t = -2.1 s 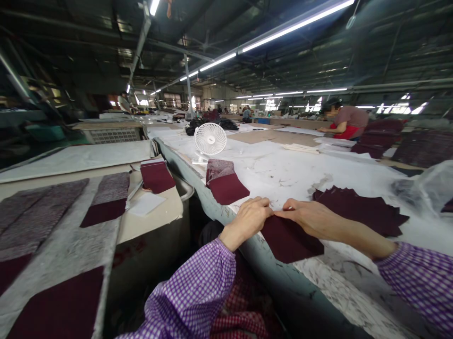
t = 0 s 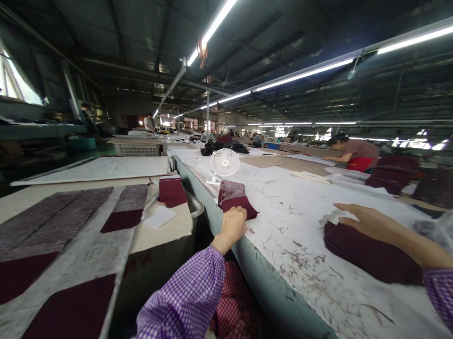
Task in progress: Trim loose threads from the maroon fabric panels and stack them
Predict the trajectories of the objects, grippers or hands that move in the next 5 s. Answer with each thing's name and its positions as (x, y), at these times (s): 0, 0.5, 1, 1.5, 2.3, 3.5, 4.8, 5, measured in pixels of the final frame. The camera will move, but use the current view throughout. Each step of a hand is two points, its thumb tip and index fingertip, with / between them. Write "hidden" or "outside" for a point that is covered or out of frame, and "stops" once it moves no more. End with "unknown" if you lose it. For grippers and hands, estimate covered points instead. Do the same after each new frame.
maroon fabric panel: (239, 206) (241, 208) (242, 207) (254, 225) (280, 267) (296, 267) stops
left hand: (242, 217)/(245, 220) (236, 209)/(240, 210) (238, 217)/(241, 214) (239, 217)/(242, 218) (260, 236)/(258, 217) (289, 237)/(292, 240) (273, 234)/(274, 240) (274, 236)/(273, 242)
right hand: (338, 221)/(326, 213) (245, 211)/(246, 215) (245, 207)/(247, 209) unknown

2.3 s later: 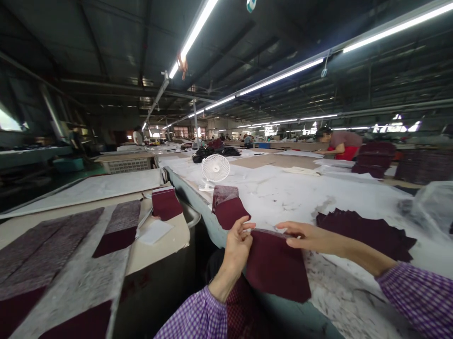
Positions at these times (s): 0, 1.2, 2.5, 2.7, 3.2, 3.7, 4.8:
maroon fabric panel: (276, 265) (292, 262) (290, 260) (290, 260) (289, 262) (287, 261) (341, 226)
left hand: (253, 238)/(249, 218) (281, 234)/(285, 237) (265, 233)/(268, 239) (266, 235)/(267, 241) (263, 235)/(264, 234) (254, 230)/(258, 233) unknown
right hand: (286, 242)/(275, 227) (298, 231)/(294, 236) (300, 240)/(288, 243) (298, 240)/(286, 244) (289, 238)/(270, 238) (285, 236)/(264, 239) (336, 209)/(336, 215)

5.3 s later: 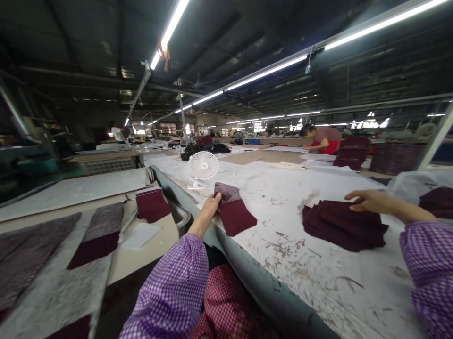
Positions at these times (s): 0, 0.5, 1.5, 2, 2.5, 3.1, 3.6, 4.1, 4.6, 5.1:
maroon fabric panel: hidden hidden (239, 215) (249, 200) (242, 213) (246, 217) (251, 151) (253, 208) (283, 279) (276, 265)
right hand: (349, 206)/(342, 203) (317, 193)/(312, 190) (252, 217)/(253, 221) (258, 186)/(256, 186) (243, 203)/(245, 205) (235, 214)/(240, 216) (254, 134)/(259, 131) (257, 211)/(264, 215) (277, 241)/(266, 225) (277, 238)/(269, 229)

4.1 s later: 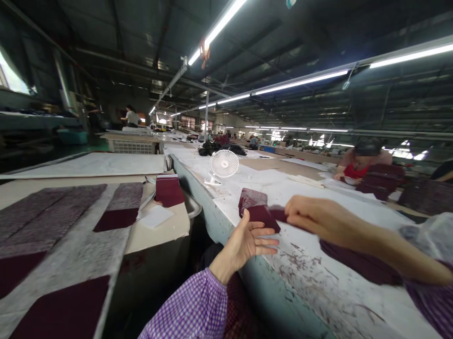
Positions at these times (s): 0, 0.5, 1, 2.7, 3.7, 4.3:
maroon fabric panel: (282, 215) (299, 291) (291, 277) stops
left hand: (251, 211)/(265, 226) (284, 260)/(282, 235) (287, 241)/(290, 237) (277, 242)/(283, 249) (266, 236)/(268, 243) (261, 246)/(262, 247)
right hand: (288, 217)/(292, 224) (297, 252)/(284, 235) (297, 249)/(288, 239) (301, 251)/(291, 252) (300, 250)/(272, 246) (295, 247)/(266, 244)

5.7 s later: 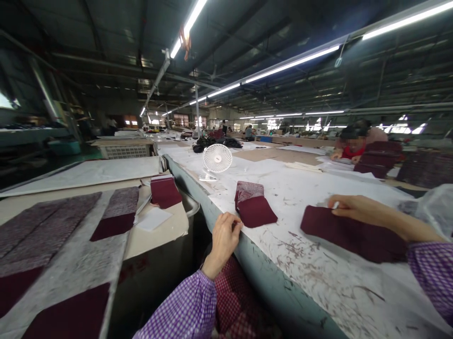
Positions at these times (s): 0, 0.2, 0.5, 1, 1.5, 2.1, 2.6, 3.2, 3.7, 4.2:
maroon fabric panel: (333, 226) (349, 231) hidden hidden hidden hidden hidden hidden hidden hidden
maroon fabric panel: hidden hidden (253, 209) (251, 209) (251, 209) (254, 203) (256, 211) (313, 172) (279, 250) (286, 255)
left hand: (240, 223)/(241, 224) (241, 221)/(242, 222) (244, 219)/(247, 222) (239, 221)/(243, 219) (243, 222)/(246, 221) (253, 220)/(255, 222) (256, 222)/(256, 224) (260, 217)/(263, 215) (278, 247)/(266, 223) (254, 200)/(272, 214)
right hand: (333, 213)/(331, 215) (336, 204)/(330, 203) (260, 224)/(256, 221) (255, 218)/(255, 223) (254, 215)/(257, 219) (260, 196)/(259, 199) (249, 208)/(249, 211) (312, 162)/(315, 168) (289, 226)/(285, 217) (299, 229)/(280, 223)

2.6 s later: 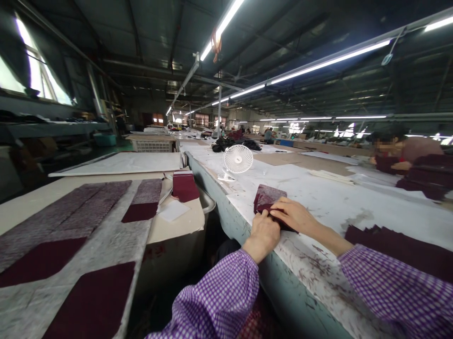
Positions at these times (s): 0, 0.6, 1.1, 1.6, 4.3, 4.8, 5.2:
maroon fabric panel: (277, 217) (353, 183) (303, 262) (314, 269) (315, 277) stops
left hand: (276, 228)/(276, 231) (283, 224)/(285, 222) (303, 259)/(289, 231) (281, 205)/(298, 223) (291, 243)/(295, 248) (288, 240)/(291, 241) (273, 236)/(278, 241)
right hand: (270, 213)/(269, 216) (353, 171)/(355, 179) (317, 239)/(311, 228) (333, 244)/(309, 234) (324, 252)/(306, 250) (319, 251)/(293, 247) (320, 251)/(292, 246)

